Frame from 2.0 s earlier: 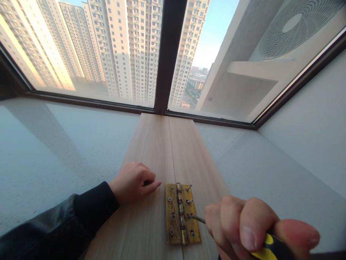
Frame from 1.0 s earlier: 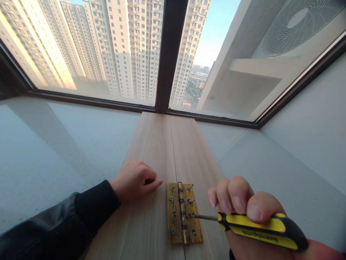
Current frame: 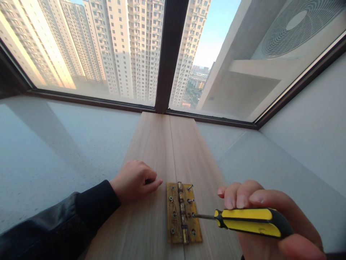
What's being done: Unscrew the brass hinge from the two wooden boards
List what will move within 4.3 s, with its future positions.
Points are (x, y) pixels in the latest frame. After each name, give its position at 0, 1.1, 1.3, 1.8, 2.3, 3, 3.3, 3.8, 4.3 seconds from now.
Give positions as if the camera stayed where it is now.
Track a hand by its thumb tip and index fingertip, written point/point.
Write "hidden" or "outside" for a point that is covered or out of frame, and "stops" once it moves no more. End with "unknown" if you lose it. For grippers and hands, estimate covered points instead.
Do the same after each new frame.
yellow and black screwdriver: (246, 221) (250, 229) (248, 222) (252, 232) (250, 225) (248, 227) (251, 225) (251, 228) (250, 228)
right hand: (323, 250)/(254, 206) (322, 256)/(253, 217) (312, 225)/(245, 215) outside/(258, 228) (321, 253)/(247, 212) (307, 228)/(262, 225) (302, 251)/(254, 218) (300, 219)/(248, 225) (320, 252)/(251, 221)

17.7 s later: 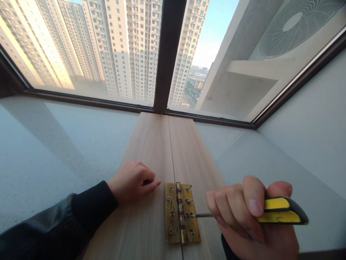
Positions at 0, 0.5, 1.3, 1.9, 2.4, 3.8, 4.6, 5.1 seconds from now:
yellow and black screwdriver: (254, 212) (253, 211) (259, 252) (258, 258) outside hidden outside hidden
metal hinge screw: (191, 232) (191, 232) (191, 232) (191, 233) (191, 234) outside outside outside
left hand: (158, 182)/(140, 185) (157, 182)/(141, 186) (158, 181)/(141, 185) (158, 182)/(140, 185) (158, 181)/(140, 185) (128, 145)/(124, 147) (128, 145)/(117, 153) (128, 145)/(118, 153)
right hand: (295, 182)/(256, 219) (314, 188)/(256, 203) (305, 253)/outside unknown

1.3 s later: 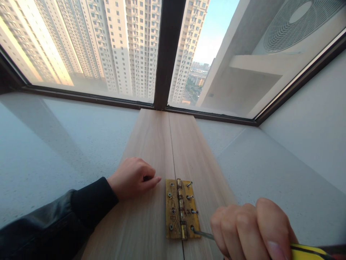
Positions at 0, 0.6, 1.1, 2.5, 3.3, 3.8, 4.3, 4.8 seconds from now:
yellow and black screwdriver: (265, 251) (265, 258) outside hidden hidden hidden hidden hidden
metal hinge screw: (192, 229) (192, 230) (192, 231) outside outside outside outside outside
left hand: (158, 178)/(141, 181) (159, 178)/(140, 181) (159, 178)/(140, 181) (128, 142)/(124, 144) (128, 142)/(117, 149) (128, 141)/(118, 149) stops

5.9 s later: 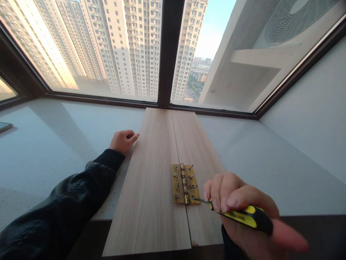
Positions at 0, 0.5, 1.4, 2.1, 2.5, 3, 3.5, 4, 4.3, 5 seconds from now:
yellow and black screwdriver: (235, 213) (237, 206) (244, 222) (238, 209) (236, 211) (236, 214) (239, 213) (245, 207) (242, 206) (241, 190)
metal hinge screw: (193, 198) (189, 197) (190, 197) (188, 195) (187, 195) stops
right hand: (311, 241)/(233, 214) (286, 206)/(215, 178) (305, 218)/(233, 233) (302, 238)/(240, 203) (278, 213)/(241, 209) (290, 229)/(237, 214) (256, 204)/(241, 207) (274, 197)/(255, 206) (292, 207)/(247, 201) (294, 192)/(240, 192)

